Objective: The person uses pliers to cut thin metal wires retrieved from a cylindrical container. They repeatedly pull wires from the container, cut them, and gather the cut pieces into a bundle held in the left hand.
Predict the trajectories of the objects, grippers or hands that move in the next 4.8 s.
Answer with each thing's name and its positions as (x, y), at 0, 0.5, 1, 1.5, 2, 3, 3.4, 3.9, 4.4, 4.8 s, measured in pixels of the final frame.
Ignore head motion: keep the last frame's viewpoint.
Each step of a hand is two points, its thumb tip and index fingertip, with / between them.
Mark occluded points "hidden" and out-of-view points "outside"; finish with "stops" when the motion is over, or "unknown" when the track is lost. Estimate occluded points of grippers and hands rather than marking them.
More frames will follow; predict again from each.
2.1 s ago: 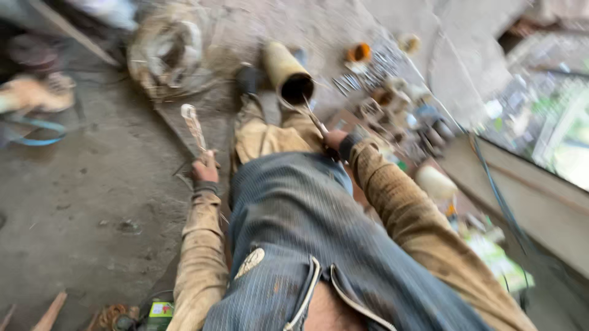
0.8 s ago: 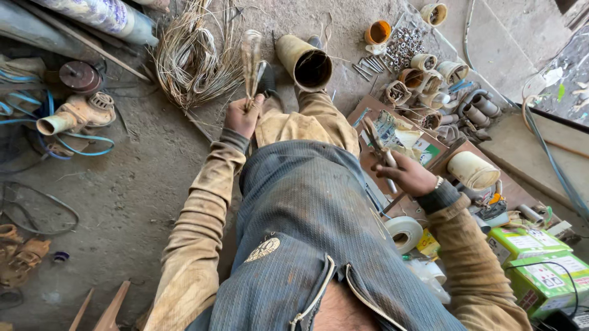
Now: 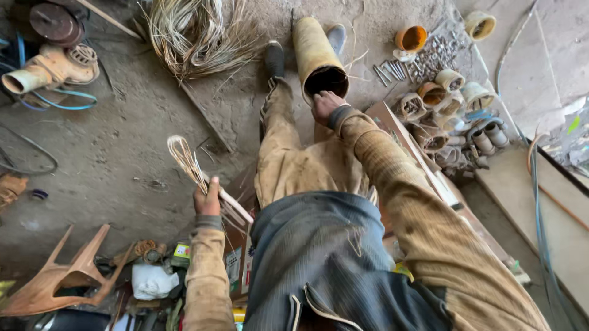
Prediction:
metal pliers: (230, 206) (264, 227) (266, 224) (268, 224) (270, 224) (267, 205) (252, 182) (288, 122) (337, 108) (339, 105)
small bundle of thin wires: (191, 167) (244, 192) (242, 191) (247, 192) (255, 189) (252, 175) (248, 157) (281, 89) (211, 134) (208, 159)
left hand: (216, 178)/(219, 185) (255, 205)/(254, 204) (255, 197)/(257, 204) (257, 199)/(259, 206) (261, 189)/(261, 191) (261, 190)/(258, 195) (258, 175)/(254, 182) (285, 114)/(285, 114) (226, 151)/(232, 156) (225, 171)/(232, 174)
right hand: (314, 103)/(315, 98) (324, 94)/(328, 92) (330, 92)/(336, 88) (333, 88)/(340, 83) (329, 97)/(336, 91) (332, 96)/(339, 92) (326, 94)/(326, 84) (296, 151)/(289, 137) (333, 118)/(335, 122) (331, 122)/(332, 124)

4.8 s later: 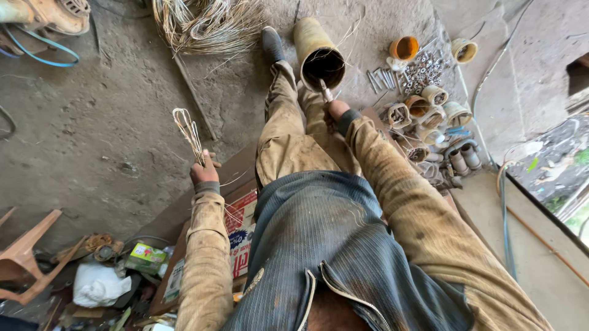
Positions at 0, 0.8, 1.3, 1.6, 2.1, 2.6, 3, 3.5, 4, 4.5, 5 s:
metal pliers: (328, 96) (347, 118) (312, 84) (291, 75) (292, 74) (298, 68) (293, 67) (303, 81) (301, 66) (297, 66) (303, 62)
small bundle of thin wires: (191, 138) (269, 72) (252, 52) (259, 39) (300, 10) outside (291, 3) (257, 14) outside outside (285, 6)
left hand: (208, 152)/(216, 157) (298, 90)/(304, 77) (258, 70)/(261, 80) (272, 58)/(278, 70) (306, 34)/(310, 45) (300, 34)/(304, 49) (297, 33)/(300, 47) (273, 40)/(277, 60) (306, 26)/(310, 41) (314, 29)/(316, 46) (293, 40)/(293, 66)
right hand: (319, 112)/(320, 115) (356, 149)/(354, 145) (317, 99)/(309, 97) (292, 86)/(285, 86) (296, 84)/(286, 80) (294, 81)/(287, 76) (296, 80)/(286, 77) (305, 89)/(306, 88) (303, 80)/(295, 79) (297, 76)/(290, 77) (298, 76)/(305, 77)

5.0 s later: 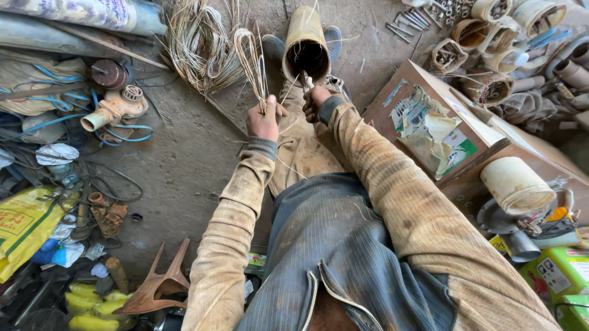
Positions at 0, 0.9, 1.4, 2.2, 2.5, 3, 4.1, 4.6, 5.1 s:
metal pliers: (306, 85) (311, 82) (330, 129) (352, 119) (311, 88) (312, 84) (366, 60) (483, 67) (279, 92)
small bundle of thin wires: (253, 69) (234, 72) (209, 135) (122, 145) (94, 180) (100, 205) (111, 203) (94, 162) (282, 152)
left hand: (271, 95)/(280, 115) (267, 87)/(272, 109) (242, 133)/(249, 151) (127, 128)/(153, 145) (109, 167)/(149, 180) (122, 190)/(161, 196) (135, 190)/(169, 195) (123, 147)/(143, 131) (282, 178)/(249, 118)
right hand: (307, 98)/(313, 98) (313, 104)/(314, 100) (333, 138)/(333, 139) (363, 168)/(350, 150) (298, 130)/(291, 122) (293, 131)/(288, 121) (337, 90)/(324, 77) (458, 70)/(435, 82) (295, 121)/(290, 122)

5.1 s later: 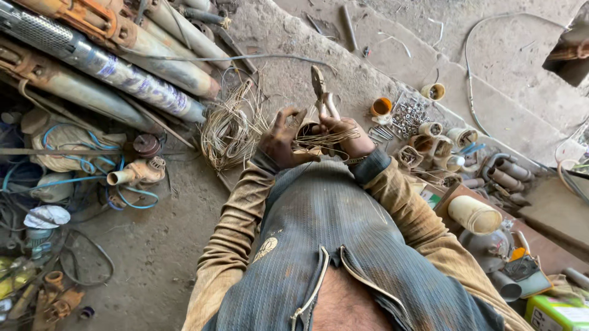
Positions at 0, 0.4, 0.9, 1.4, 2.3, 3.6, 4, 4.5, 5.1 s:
metal pliers: (323, 97) (342, 104) (362, 93) (350, 105) (328, 114) (321, 100) (315, 107) (348, 152) (350, 156)
small bundle of thin wires: (318, 140) (318, 119) (324, 116) (324, 123) (315, 134) (305, 139) (299, 149) (248, 143) (276, 206)
left hand: (316, 155)/(300, 113) (307, 130)/(297, 104) (293, 125)/(302, 107) (286, 121)/(308, 118) (315, 138)/(310, 131) (319, 143)/(316, 130) (316, 153)/(305, 140) (249, 141)/(250, 154) (285, 198)/(277, 209)
right hand: (331, 115)/(325, 121) (345, 117)/(332, 127) (354, 110)/(343, 120) (342, 122)/(336, 128) (321, 152)/(326, 153) (317, 145)/(316, 136) (314, 141)/(315, 127) (351, 170)/(347, 166) (348, 158)/(346, 162)

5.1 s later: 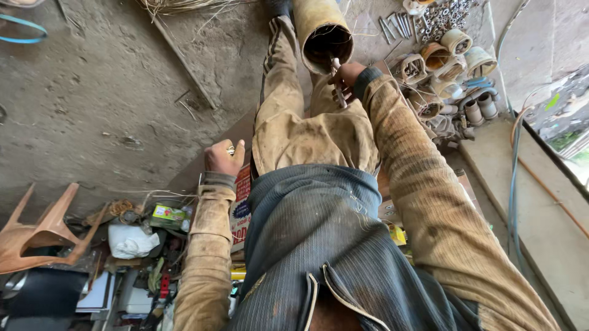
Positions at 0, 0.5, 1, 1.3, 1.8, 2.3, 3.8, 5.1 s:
metal pliers: (338, 78) (347, 74) (352, 84) (344, 77) (330, 88) (318, 66) (345, 97) (357, 79)
small bundle of thin wires: (228, 152) (248, 151) (249, 144) (279, 79) (256, 55) (250, 42) (261, 142) (299, 132)
left hand: (242, 141)/(229, 154) (259, 142)/(251, 153) (260, 133)/(251, 146) (289, 66)/(278, 76) (315, 14)/(305, 24) outside/(289, 1) (329, 112)/(325, 91) (352, 113)/(346, 89)
right hand: (334, 80)/(330, 85) (346, 73)/(342, 81) (352, 102)/(352, 99) (345, 96)/(349, 99) (335, 110)/(342, 101) (324, 91)/(333, 76) (348, 108)/(346, 110) (354, 83)/(360, 90)

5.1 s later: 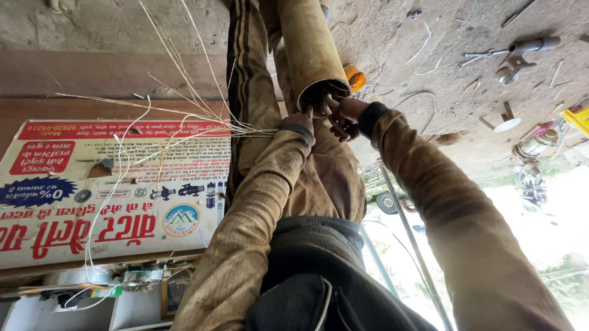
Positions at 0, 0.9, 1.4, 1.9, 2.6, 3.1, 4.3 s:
metal pliers: (335, 110) (322, 102) (324, 98) (354, 189) (318, 119) (315, 106) (310, 92)
small bundle of thin wires: (235, 129) (205, 136) (189, 122) (252, 106) (198, 100) (225, 108) (230, 102)
left hand: (308, 136)/(306, 110) (295, 131)/(296, 112) (293, 133)/(293, 116) (346, 123)/(331, 115) (296, 132)/(279, 133) (306, 140)/(292, 141) (312, 134)/(297, 137)
right hand: (333, 113)/(331, 120) (312, 108)/(314, 116) (317, 115)/(316, 125) (354, 208)/(352, 206) (318, 144)/(311, 133) (315, 123)/(306, 126) (301, 106)/(301, 113)

